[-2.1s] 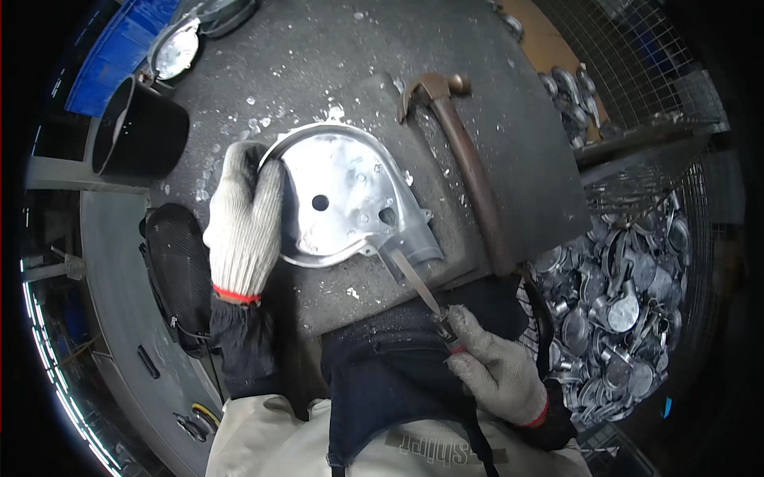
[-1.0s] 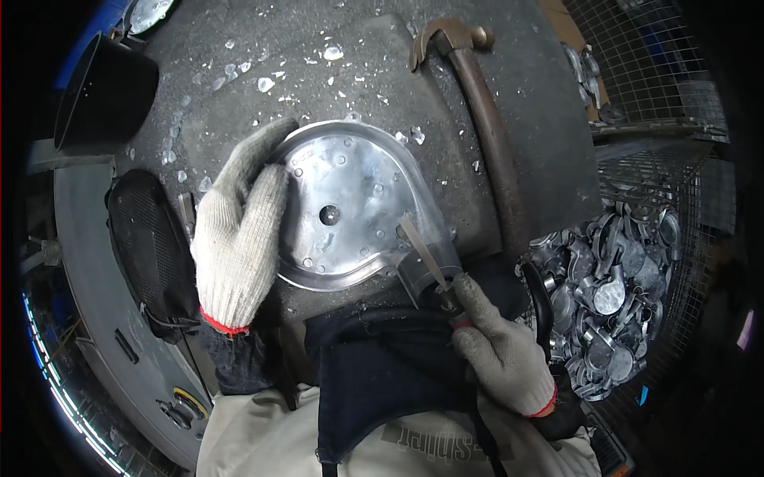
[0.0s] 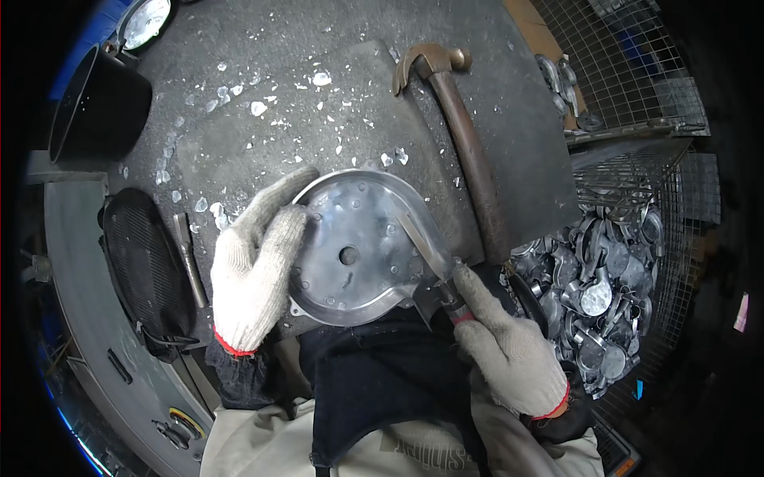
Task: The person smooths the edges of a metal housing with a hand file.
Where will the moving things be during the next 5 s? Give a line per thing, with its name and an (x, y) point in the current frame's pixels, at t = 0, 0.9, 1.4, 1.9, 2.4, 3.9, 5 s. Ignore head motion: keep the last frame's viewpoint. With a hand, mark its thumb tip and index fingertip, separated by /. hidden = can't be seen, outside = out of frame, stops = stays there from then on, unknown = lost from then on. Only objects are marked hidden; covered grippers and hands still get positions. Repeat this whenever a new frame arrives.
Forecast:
hand file with red handle: (444, 286) (409, 287) (397, 287) (383, 309) (387, 315) (410, 308) (450, 295)
round metal housing with spout: (362, 248) (375, 248) (376, 249) (364, 261) (345, 254) (338, 226) outside
left hand: (297, 215)/(306, 177) (304, 212)/(323, 183) (317, 218)/(328, 188) (316, 211)/(330, 190) (310, 193)/(323, 176) (313, 158)/(315, 142) outside
right hand: (459, 330)/(466, 273) (439, 329)/(431, 269) (431, 331)/(419, 273) (423, 352)/(401, 294) (428, 360)/(399, 303) (446, 350)/(427, 291) (474, 345)/(456, 283)

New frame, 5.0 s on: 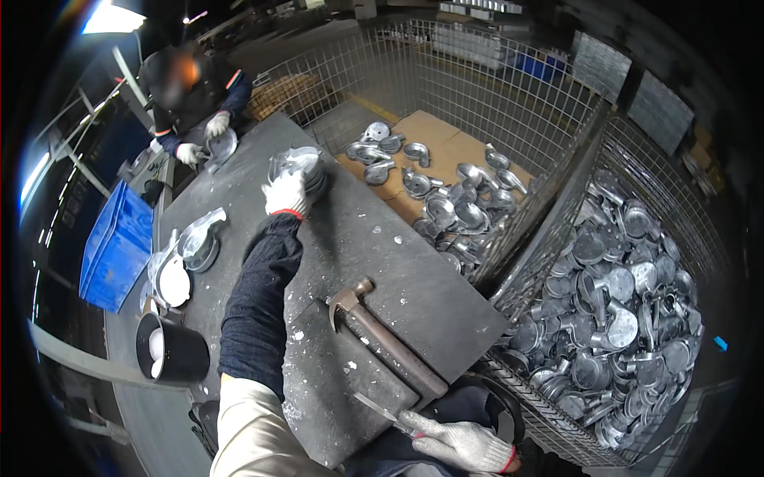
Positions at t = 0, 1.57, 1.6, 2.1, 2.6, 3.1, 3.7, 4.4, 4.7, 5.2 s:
hand file with red handle: (400, 423) (377, 416) (377, 415) (370, 418) (369, 421) (364, 422) (364, 420) (366, 421) (365, 424) (376, 414)
left hand: (306, 192)/(294, 172) (286, 412)/(275, 381) (287, 412)/(275, 381) (290, 417)/(272, 385) (287, 408)/(262, 384) (288, 416)/(261, 387) (289, 415)/(267, 388) (289, 414)/(265, 388) (291, 413)/(264, 387) (294, 417)/(271, 389)
right hand: (421, 446)/(409, 416) (396, 441)/(383, 409) (395, 440)/(382, 408) (387, 441)/(377, 408) (383, 417)/(381, 414) (379, 442)/(375, 413) (380, 441)/(373, 407) (378, 443)/(374, 411) (383, 451)/(377, 418) (395, 446)/(382, 416)

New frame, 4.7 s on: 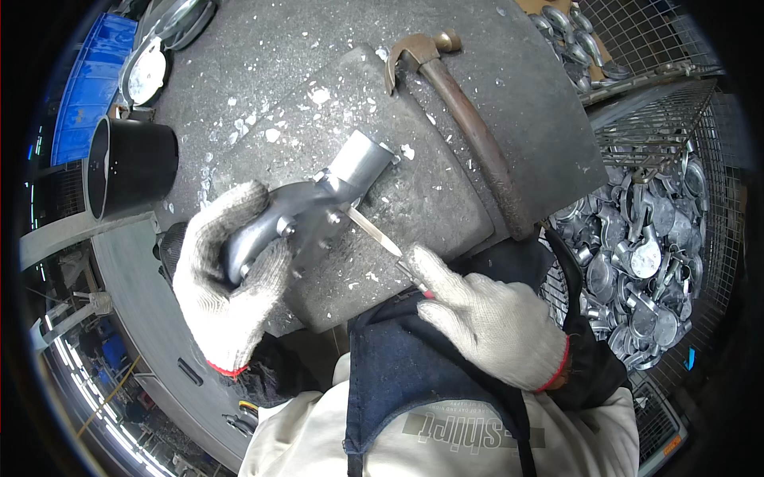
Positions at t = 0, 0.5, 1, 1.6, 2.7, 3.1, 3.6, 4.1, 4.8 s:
hand file with red handle: (406, 265) (421, 248) (429, 254) (409, 255) (419, 242) (444, 220) (414, 231) (425, 249) (451, 269)
round metal housing with spout: (292, 224) (299, 223) (316, 250) (320, 253) (324, 249) (322, 245) (322, 244) (325, 242) (287, 207)
left hand: (285, 244)/(241, 192) (289, 250)/(252, 193) (312, 285)/(273, 255) (316, 284)/(276, 256) (318, 286)/(280, 257) (316, 278)/(277, 250) (317, 278)/(278, 244) (323, 277)/(285, 243) (305, 245)/(266, 252)
right hand: (428, 319)/(425, 256) (440, 308)/(433, 254) (459, 317)/(452, 248) (433, 304)/(428, 234) (442, 298)/(429, 232) (459, 289)/(456, 219) (440, 293)/(431, 226) (462, 271)/(437, 234) (479, 334)/(467, 233)

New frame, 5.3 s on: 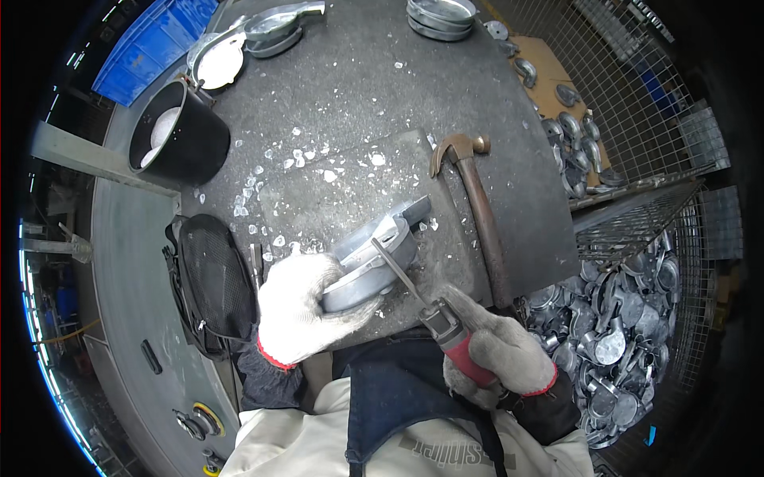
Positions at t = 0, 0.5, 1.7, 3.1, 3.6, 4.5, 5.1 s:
hand file with red handle: (436, 315) (432, 321) (474, 311) (459, 316) (446, 313) (457, 296) (466, 315)
round metal housing with spout: (368, 262) (370, 259) (387, 234) (397, 256) (394, 249) (377, 240) (389, 202)
left hand: (369, 302)/(339, 284) (371, 303)/(347, 285) (364, 300)/(336, 267) (359, 301)/(343, 279) (365, 288)/(338, 271) (353, 278)/(333, 255) (365, 276)/(376, 248)
right hand: (469, 341)/(440, 302) (437, 367)/(441, 302) (493, 345)/(485, 293) (460, 360)/(475, 299) (454, 353)/(455, 298) (470, 335)/(471, 277) (476, 349)/(476, 299)

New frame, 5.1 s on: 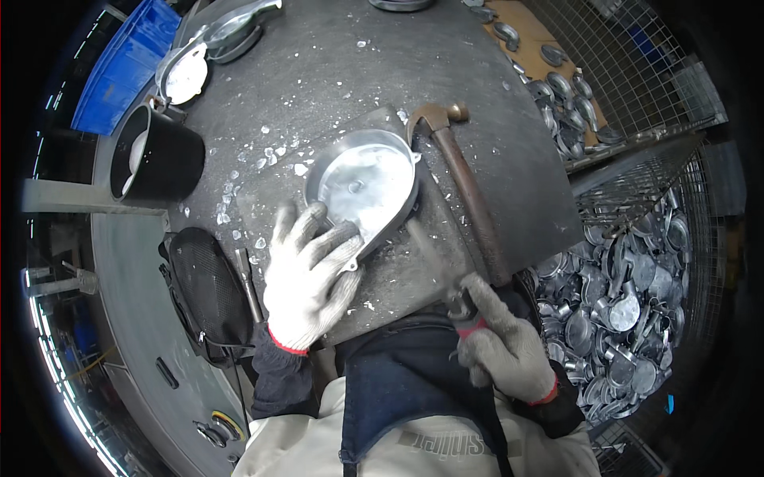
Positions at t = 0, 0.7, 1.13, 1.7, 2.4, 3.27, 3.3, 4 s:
hand file with red handle: (460, 301) (424, 328) (424, 310) (407, 331) (445, 311) (460, 311) (459, 312) (426, 308)
round metal housing with spout: (363, 188) (401, 228) (405, 224) (392, 212) (390, 219) (340, 200) (342, 198) (337, 223)
left hand: (348, 269)/(354, 239) (376, 301)/(370, 273) (398, 307)/(400, 271) (383, 290)/(372, 248) (372, 288)/(358, 250) (298, 181)/(272, 161) (298, 181)/(275, 163) (298, 206)/(283, 179)
right hand: (473, 337)/(469, 282) (445, 370)/(433, 306) (424, 359)/(434, 298) (430, 372)/(414, 311) (439, 359)/(454, 293) (470, 351)/(474, 298) (468, 351)/(472, 298) (438, 338)/(435, 291)

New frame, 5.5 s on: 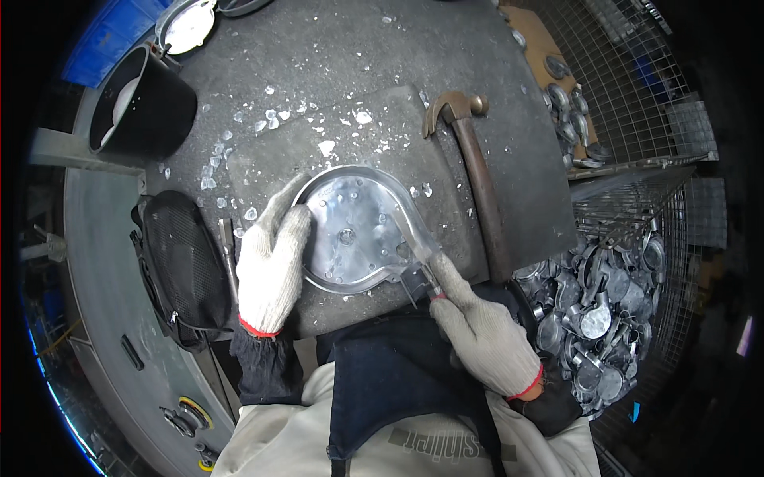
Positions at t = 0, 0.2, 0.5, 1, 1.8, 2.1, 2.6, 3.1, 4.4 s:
hand file with red handle: (425, 265) (422, 263) (416, 255) (380, 266) (369, 287) (393, 283) (383, 291) (426, 306) (432, 310)
round metal housing with spout: (356, 230) (365, 242) (367, 242) (371, 245) (363, 241) (361, 240) (360, 239) (358, 245) outside
left hand: (301, 214)/(301, 183) (311, 224)/(314, 193) (312, 223)/(315, 195) (310, 224)/(324, 198) (310, 203)/(324, 185) (321, 200)/(334, 179) (327, 196)/(340, 177) (327, 197)/(340, 181) outside
right hand: (440, 306)/(443, 261) (437, 301)/(439, 248) (429, 288)/(432, 239) (403, 307)/(397, 252) (398, 325)/(384, 273) (420, 320)/(402, 269) (416, 330)/(394, 285) (462, 338)/(435, 298) (443, 351)/(442, 300)

